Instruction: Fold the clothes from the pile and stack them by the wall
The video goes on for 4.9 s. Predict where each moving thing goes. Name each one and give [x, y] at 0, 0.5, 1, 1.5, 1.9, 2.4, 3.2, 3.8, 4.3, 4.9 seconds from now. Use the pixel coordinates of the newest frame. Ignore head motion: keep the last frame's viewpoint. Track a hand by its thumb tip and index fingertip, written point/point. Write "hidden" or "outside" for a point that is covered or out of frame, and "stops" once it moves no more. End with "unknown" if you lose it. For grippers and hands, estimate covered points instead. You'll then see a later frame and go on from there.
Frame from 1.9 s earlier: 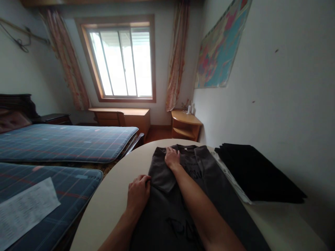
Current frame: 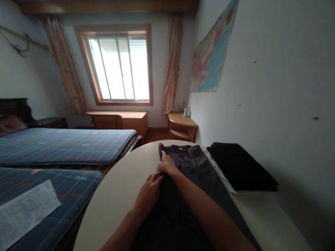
dark gray T-shirt with black lettering: [188, 192] [191, 192] [193, 195] [194, 202] [188, 194] [186, 196] [191, 204] [192, 204] [188, 200] [187, 195]
left hand: [156, 185]/[165, 175] [173, 191]/[176, 182] [191, 222]/[198, 206] [195, 224]/[195, 200] [182, 203]/[184, 188] [177, 236]/[190, 241] outside outside [186, 218]/[184, 195] [188, 219]/[182, 192]
right hand: [160, 163]/[162, 151] [173, 158]/[170, 150] [184, 166]/[181, 158] [184, 182]/[182, 172] [177, 172]/[178, 164] [180, 176]/[179, 165] [196, 210]/[190, 198] [195, 214]/[189, 202] [184, 183]/[183, 172] [182, 171]/[178, 164]

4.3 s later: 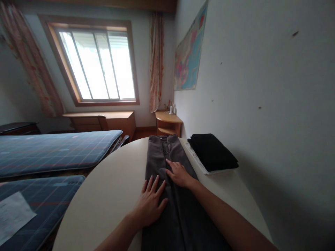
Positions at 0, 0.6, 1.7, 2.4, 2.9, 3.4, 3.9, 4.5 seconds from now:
left hand: [167, 200]/[165, 181] [168, 200]/[164, 180] [170, 209]/[176, 191] outside outside [187, 237]/[194, 211] [177, 211]/[179, 192] [177, 212]/[180, 192]
right hand: [166, 171]/[166, 162] [165, 162]/[162, 157] [183, 214]/[184, 215] [190, 182]/[186, 177] [185, 189]/[181, 179] [182, 180]/[179, 175] [168, 158]/[166, 158] [168, 153]/[166, 152]

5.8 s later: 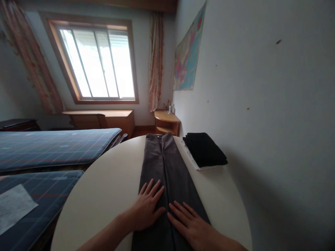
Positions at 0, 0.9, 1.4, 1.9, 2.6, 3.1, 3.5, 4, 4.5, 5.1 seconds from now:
dark gray T-shirt with black lettering: [165, 181] [166, 185] [167, 184] [166, 192] [164, 174] [164, 175] [164, 184] [164, 195] [164, 189] [164, 189]
left hand: [162, 208]/[164, 187] outside/[163, 247] outside/[156, 241] unknown
right hand: outside/[166, 215] [175, 248]/[170, 237] [203, 250]/[182, 233] outside [177, 174]/[175, 165] [181, 211]/[176, 210] unknown

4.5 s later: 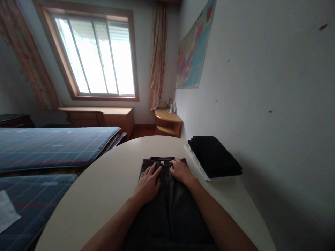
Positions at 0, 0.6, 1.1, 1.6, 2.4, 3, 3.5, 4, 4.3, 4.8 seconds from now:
dark gray T-shirt with black lettering: [168, 204] [168, 203] [167, 205] [167, 205] [167, 204] [168, 214] [169, 221] [169, 224] [171, 220] [167, 199]
left hand: [157, 180]/[161, 166] [158, 179]/[161, 167] [150, 172]/[150, 162] [151, 172]/[150, 159] [149, 173]/[150, 163] [161, 225]/[159, 219] outside/[156, 250] outside/[156, 244] [153, 176]/[159, 174] [151, 160]/[157, 158]
right hand: [172, 166]/[169, 163] [171, 167]/[170, 160] [156, 166]/[156, 164] [158, 165]/[157, 162] [154, 175]/[153, 166] [187, 225]/[185, 221] outside outside [186, 179]/[177, 165] [175, 161]/[170, 156]

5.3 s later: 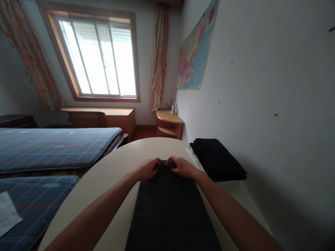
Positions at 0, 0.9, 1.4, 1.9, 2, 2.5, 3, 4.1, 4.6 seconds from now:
right hand: [171, 171]/[167, 164] [182, 162]/[182, 158] [186, 159]/[184, 154] [188, 172]/[188, 161] [190, 173]/[187, 165] [194, 189]/[189, 179] [208, 235]/[199, 209] outside/[202, 249] outside/[180, 240]

